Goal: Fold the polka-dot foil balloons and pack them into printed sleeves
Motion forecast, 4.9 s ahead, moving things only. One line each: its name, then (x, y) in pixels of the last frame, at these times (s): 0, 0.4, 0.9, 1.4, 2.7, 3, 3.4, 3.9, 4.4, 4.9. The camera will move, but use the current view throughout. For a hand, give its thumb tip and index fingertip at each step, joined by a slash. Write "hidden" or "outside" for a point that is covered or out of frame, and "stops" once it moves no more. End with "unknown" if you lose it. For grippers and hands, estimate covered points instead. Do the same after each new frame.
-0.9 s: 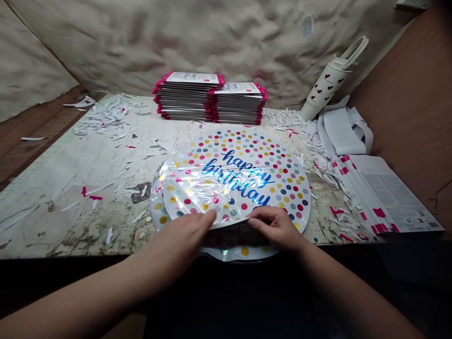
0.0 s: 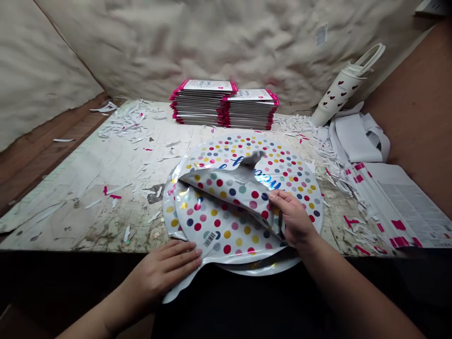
polka-dot happy birthday foil balloon: (242, 179) (245, 188) (245, 186) (243, 166) (221, 154) (217, 162) (219, 158) (237, 129) (245, 216) (239, 203)
left hand: (180, 278)/(202, 267) (183, 224)/(207, 215) (184, 213)/(200, 204) (223, 195)/(220, 177) (259, 205)/(252, 184) (227, 216)/(229, 215) (192, 194)/(193, 189) (182, 183)/(181, 172) (268, 207)/(279, 194) (202, 198)/(210, 181)
right hand: (270, 194)/(270, 202) (274, 256)/(253, 226) (321, 213)/(306, 202) (295, 160)/(303, 161) unknown

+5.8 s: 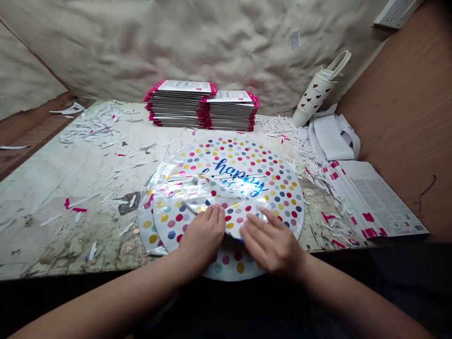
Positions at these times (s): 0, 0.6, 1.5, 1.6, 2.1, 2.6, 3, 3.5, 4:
polka-dot happy birthday foil balloon: (227, 213) (261, 240) (251, 197) (256, 196) (240, 185) (247, 208) (253, 162) (244, 172) (245, 180)
white and pink printed sleeve: (380, 199) (380, 199) (380, 199) (380, 199) (354, 155) (273, 223) (250, 206) (236, 244) (236, 240)
left hand: (222, 229)/(225, 211) (241, 236)/(252, 233) (251, 204)/(240, 205) (256, 202)/(245, 199) (230, 191)/(228, 175) (237, 199)/(239, 191) (259, 257)/(263, 227) (250, 215)/(235, 204) (243, 203)/(236, 209)
right hand: (255, 235)/(238, 230) (276, 241)/(264, 237) (249, 205)/(248, 186) (266, 200)/(268, 178) (348, 199)/(348, 180) (259, 197)/(251, 202) (260, 163)/(261, 162) (249, 170)/(252, 171) (253, 184)/(254, 181)

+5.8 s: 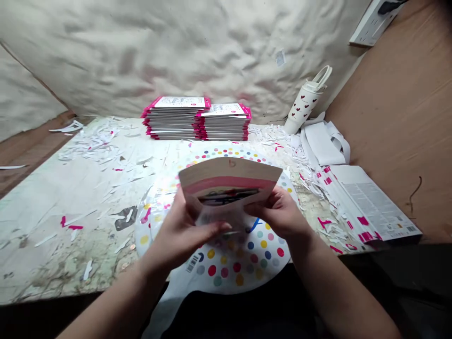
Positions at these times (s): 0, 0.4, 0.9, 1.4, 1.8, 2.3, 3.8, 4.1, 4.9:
white and pink printed sleeve: (230, 196) (235, 199) (231, 214) (233, 238) (235, 242) (233, 229) (238, 204) (231, 203) (230, 205)
right hand: (250, 211)/(245, 195) (243, 221)/(239, 198) (249, 191)/(246, 190) (224, 227)/(219, 231) (228, 228)/(223, 231) (288, 198)/(283, 183) (251, 236)/(235, 224) (236, 238)/(229, 228) (224, 234)/(212, 226)

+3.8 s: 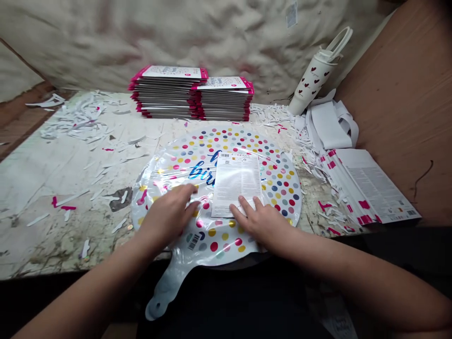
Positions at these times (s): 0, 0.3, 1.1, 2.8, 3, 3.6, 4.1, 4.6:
polka-dot happy birthday foil balloon: (214, 179) (214, 179) (214, 179) (224, 179) (225, 179) (229, 178) (223, 183) (223, 159)
white and pink printed sleeve: (237, 186) (231, 185) (230, 186) (165, 69) stops
left hand: (209, 208)/(203, 204) (217, 209)/(219, 216) (213, 207)/(208, 219) (229, 259)/(229, 250) (216, 257)/(221, 263) (153, 199)/(152, 149) (162, 214)/(176, 194) (168, 163)/(159, 167)
right hand: (250, 218)/(234, 207) (235, 220)/(228, 210) (223, 216)/(209, 208) (265, 242)/(246, 237) (268, 238)/(254, 236) (274, 225)/(251, 213) (292, 208)/(281, 191) (275, 156)/(280, 163)

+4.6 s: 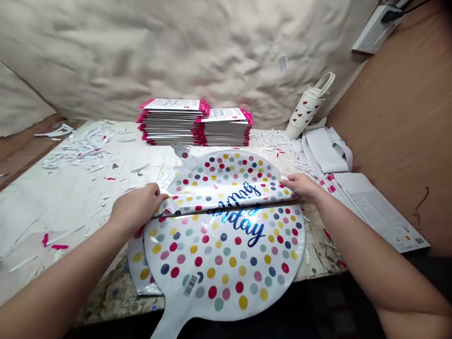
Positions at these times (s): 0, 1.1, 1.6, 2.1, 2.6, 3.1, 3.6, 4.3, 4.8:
polka-dot happy birthday foil balloon: (226, 186) (224, 191) (191, 178) (193, 187) (254, 124) (226, 259) (223, 237) (212, 229) (211, 231)
left hand: (172, 193)/(162, 196) (234, 229)/(221, 199) unknown
right hand: (277, 181)/(283, 188) (275, 231)/(276, 208) (163, 226)/(153, 195) (175, 221)/(178, 209) (266, 134)/(262, 132) (258, 260)/(246, 259) (271, 260)/(259, 263) (253, 207)/(255, 217) (256, 244)/(247, 241)

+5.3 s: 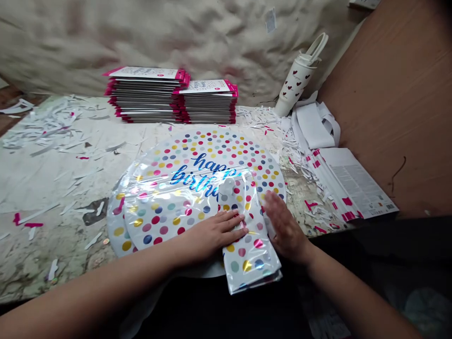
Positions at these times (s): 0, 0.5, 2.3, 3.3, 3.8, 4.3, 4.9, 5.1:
polka-dot happy birthday foil balloon: (246, 235) (247, 201) (223, 258) (239, 168) (233, 168) (235, 172) (234, 182) (234, 186)
white and pink printed sleeve: (356, 184) (356, 184) (233, 191) (226, 242) (227, 245) (230, 242) (232, 253) (233, 257)
left hand: (226, 241)/(248, 230) (232, 211)/(226, 221) (199, 231)/(212, 227) (215, 255)/(230, 228) (236, 219)/(220, 206) (235, 199)/(228, 207) (237, 207)/(232, 213) (237, 210)/(233, 215)
right hand: (264, 229)/(265, 209) (263, 204)/(259, 207) (239, 201)/(224, 218) (250, 165)/(249, 165) (241, 164)/(241, 165) (245, 167)/(244, 168) (226, 177)/(233, 175) (230, 180)/(229, 177)

